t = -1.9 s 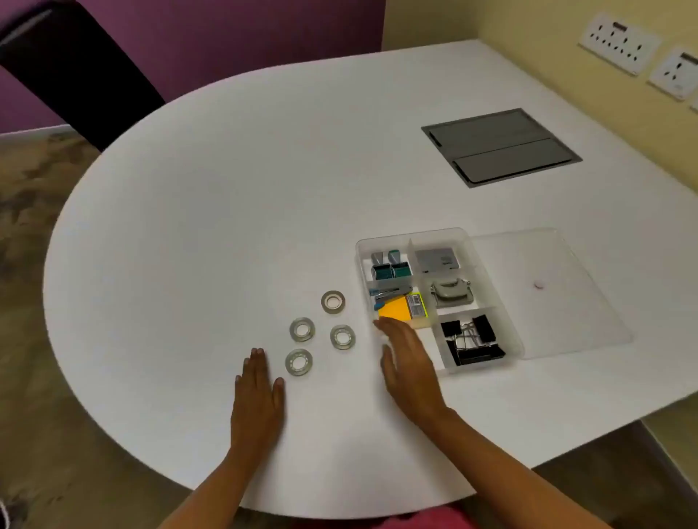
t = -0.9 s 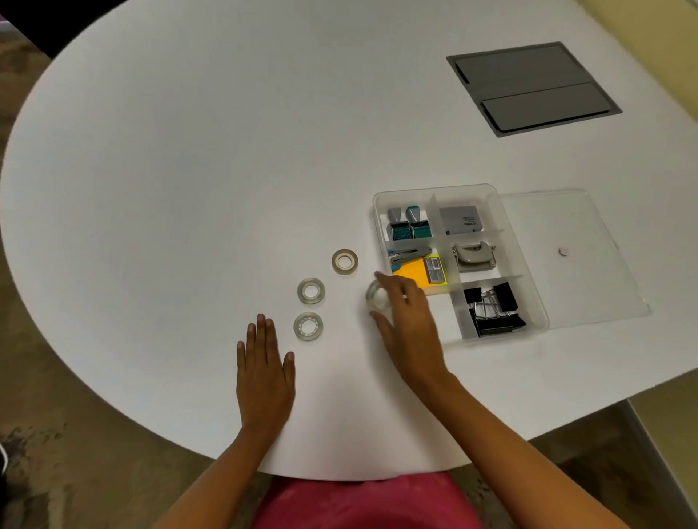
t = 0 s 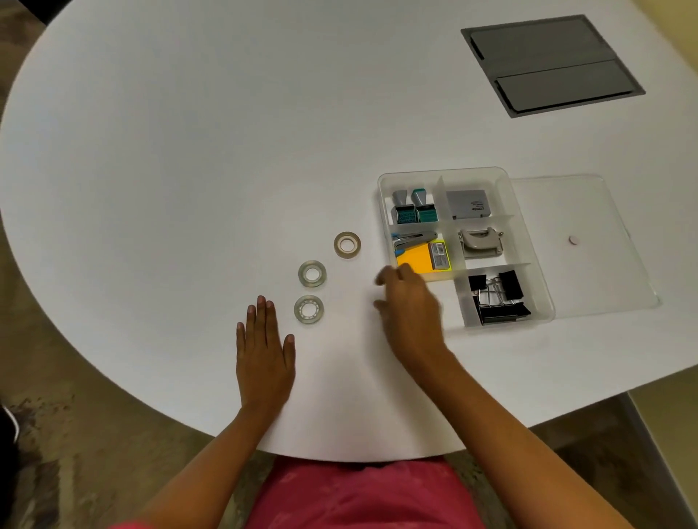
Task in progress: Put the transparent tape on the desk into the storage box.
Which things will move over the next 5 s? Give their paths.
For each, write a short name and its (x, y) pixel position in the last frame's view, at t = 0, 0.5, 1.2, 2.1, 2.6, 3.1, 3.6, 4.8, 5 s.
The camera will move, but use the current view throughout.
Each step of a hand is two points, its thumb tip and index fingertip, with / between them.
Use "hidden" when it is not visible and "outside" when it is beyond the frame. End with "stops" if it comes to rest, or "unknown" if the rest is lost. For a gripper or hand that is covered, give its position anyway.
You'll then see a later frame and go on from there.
clear tape roll: (309, 310) (310, 309) (427, 310) (416, 317) stops
clear tape roll: (312, 274) (312, 274) (312, 274) (312, 273) (374, 287) (445, 308) stops
brownish tape roll: (347, 244) (347, 244) (347, 244) (347, 244) (347, 244) (347, 244) (347, 244) (419, 285) (423, 294)
right hand: (384, 301)/(382, 279) (312, 323)/(298, 296) (418, 322)/(433, 298) (322, 285)/(302, 258) (360, 296)/(378, 269) (438, 310)/(456, 290) (391, 270)/(380, 248) (407, 288)/(422, 268) (409, 297)/(423, 288)

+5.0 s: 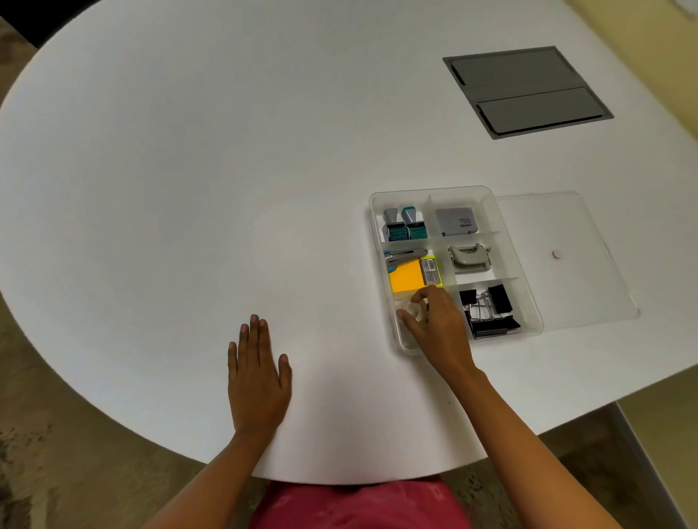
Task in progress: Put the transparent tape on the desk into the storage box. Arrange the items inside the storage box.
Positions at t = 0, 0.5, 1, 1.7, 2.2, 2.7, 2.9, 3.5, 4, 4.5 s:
clear tape roll: (421, 321) (421, 321) (421, 321) (426, 322) hidden hidden hidden (432, 316) (448, 321) (450, 321)
left hand: (279, 358)/(259, 324) (279, 358)/(259, 326) (324, 354)/(336, 339) (430, 327)/(425, 302) (423, 331)/(423, 313) (428, 318)/(418, 299) (434, 320)/(422, 298) (439, 324)/(428, 295) (457, 327)/(444, 300) (444, 325)/(441, 299)
right hand: (402, 313)/(415, 303) (427, 309)/(428, 307) (470, 316)/(463, 308) (432, 329)/(451, 306) (449, 318)/(451, 300) (442, 326)/(454, 312) (452, 312)/(453, 313) (453, 313)/(451, 302) (506, 328)/(500, 323) (503, 338)/(497, 327)

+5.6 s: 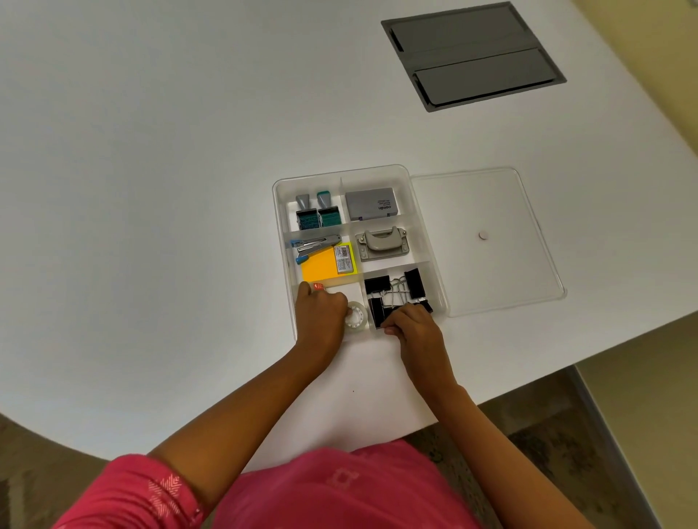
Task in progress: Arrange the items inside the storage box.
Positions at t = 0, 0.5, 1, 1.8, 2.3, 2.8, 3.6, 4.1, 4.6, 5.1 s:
brownish tape roll: hidden hidden (311, 297) (311, 297) (311, 298) (312, 300) (316, 319) (314, 323) (321, 324) (322, 324)
left hand: (344, 303)/(333, 305) (316, 296)/(314, 279) (294, 313)/(291, 313) (295, 315)/(295, 321) (295, 316)/(295, 321) (291, 322)/(296, 321) stops
right hand: (393, 330)/(389, 329) (387, 333)/(379, 318) (336, 313)/(328, 299) (329, 292)/(319, 276) (325, 304)/(319, 286) (324, 296)/(320, 288) (331, 336)/(323, 321) (320, 317)/(306, 303) (326, 311)/(313, 303) (327, 311)/(314, 301)

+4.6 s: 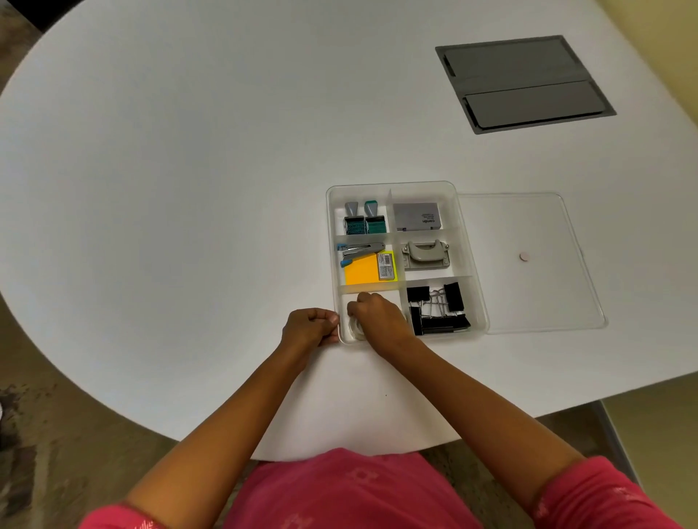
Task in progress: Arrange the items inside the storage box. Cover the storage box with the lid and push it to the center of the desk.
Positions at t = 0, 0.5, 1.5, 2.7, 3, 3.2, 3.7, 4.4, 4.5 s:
clear plastic lid with red sticker: (525, 259) (525, 259) (527, 259) (511, 206) (489, 168) (431, 198) (410, 257) (403, 261) (402, 261)
left hand: (334, 321)/(336, 319) (334, 322)/(336, 319) (334, 323)/(336, 320) (330, 290)/(327, 284) (354, 279)/(356, 277) (348, 291)/(348, 291) (342, 318)/(337, 320) (335, 326)/(330, 331) (335, 327)/(330, 331)
right hand: (368, 314)/(355, 305) (368, 314)/(355, 303) (499, 314)/(490, 309) (547, 252)/(557, 269) (567, 247)/(580, 292) (533, 255)/(552, 297) (483, 306)/(484, 322) (473, 325)/(476, 320) (474, 327)/(476, 325)

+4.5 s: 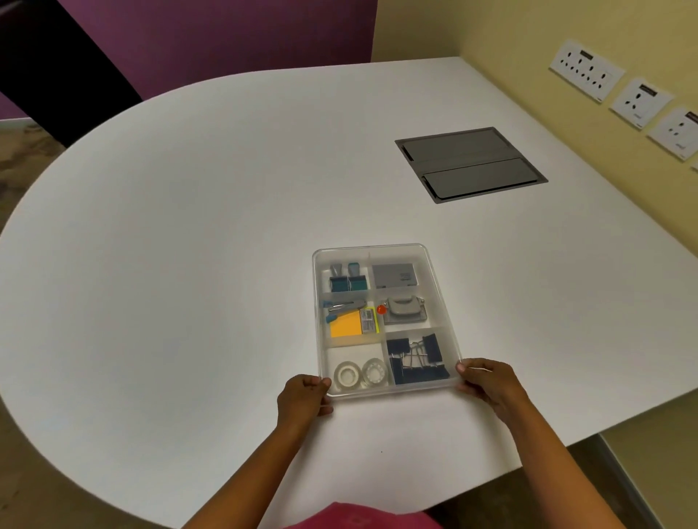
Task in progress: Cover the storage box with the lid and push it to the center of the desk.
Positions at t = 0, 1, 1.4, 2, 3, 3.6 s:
left hand: (326, 381)/(322, 387) (326, 367)/(320, 366) (323, 299)/(317, 310) (324, 247)/(321, 258) (351, 277)/(325, 253) (357, 300)/(332, 272)
right hand: (457, 371)/(458, 368) (451, 346)/(462, 347) (433, 291)/(438, 291) (415, 240)/(422, 252) (410, 261)/(424, 245) (404, 279)/(424, 253)

